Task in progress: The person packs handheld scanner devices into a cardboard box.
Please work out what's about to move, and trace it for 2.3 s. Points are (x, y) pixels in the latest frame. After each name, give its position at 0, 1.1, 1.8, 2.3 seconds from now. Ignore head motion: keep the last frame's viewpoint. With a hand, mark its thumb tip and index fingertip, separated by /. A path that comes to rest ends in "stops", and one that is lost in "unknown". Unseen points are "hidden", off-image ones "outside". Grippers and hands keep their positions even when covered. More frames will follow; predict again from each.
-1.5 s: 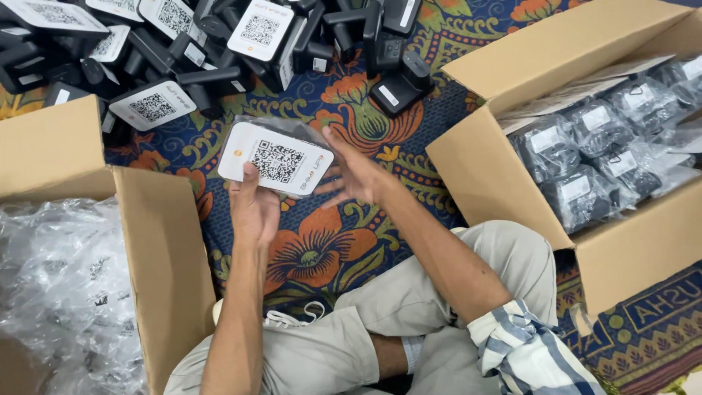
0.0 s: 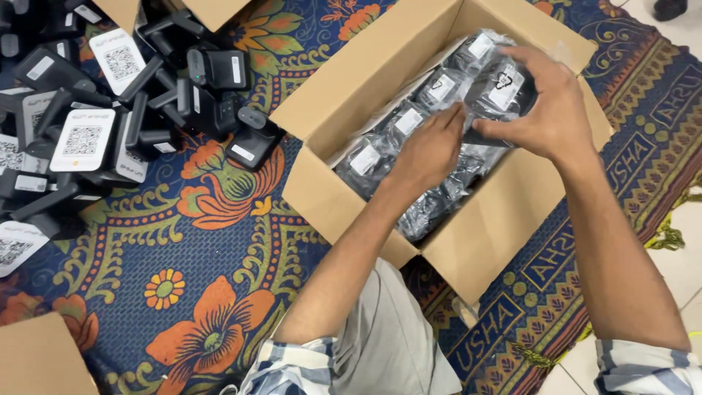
QR scanner device in clear plastic bag: (502, 92) (478, 116) stops
left hand: (458, 134)/(462, 106) (445, 141)/(445, 119) (377, 152)/(381, 137) (231, 220)/(184, 193)
right hand: (482, 125)/(504, 55) (457, 147)/(468, 101) (403, 140)/(399, 107) (261, 190)/(240, 139)

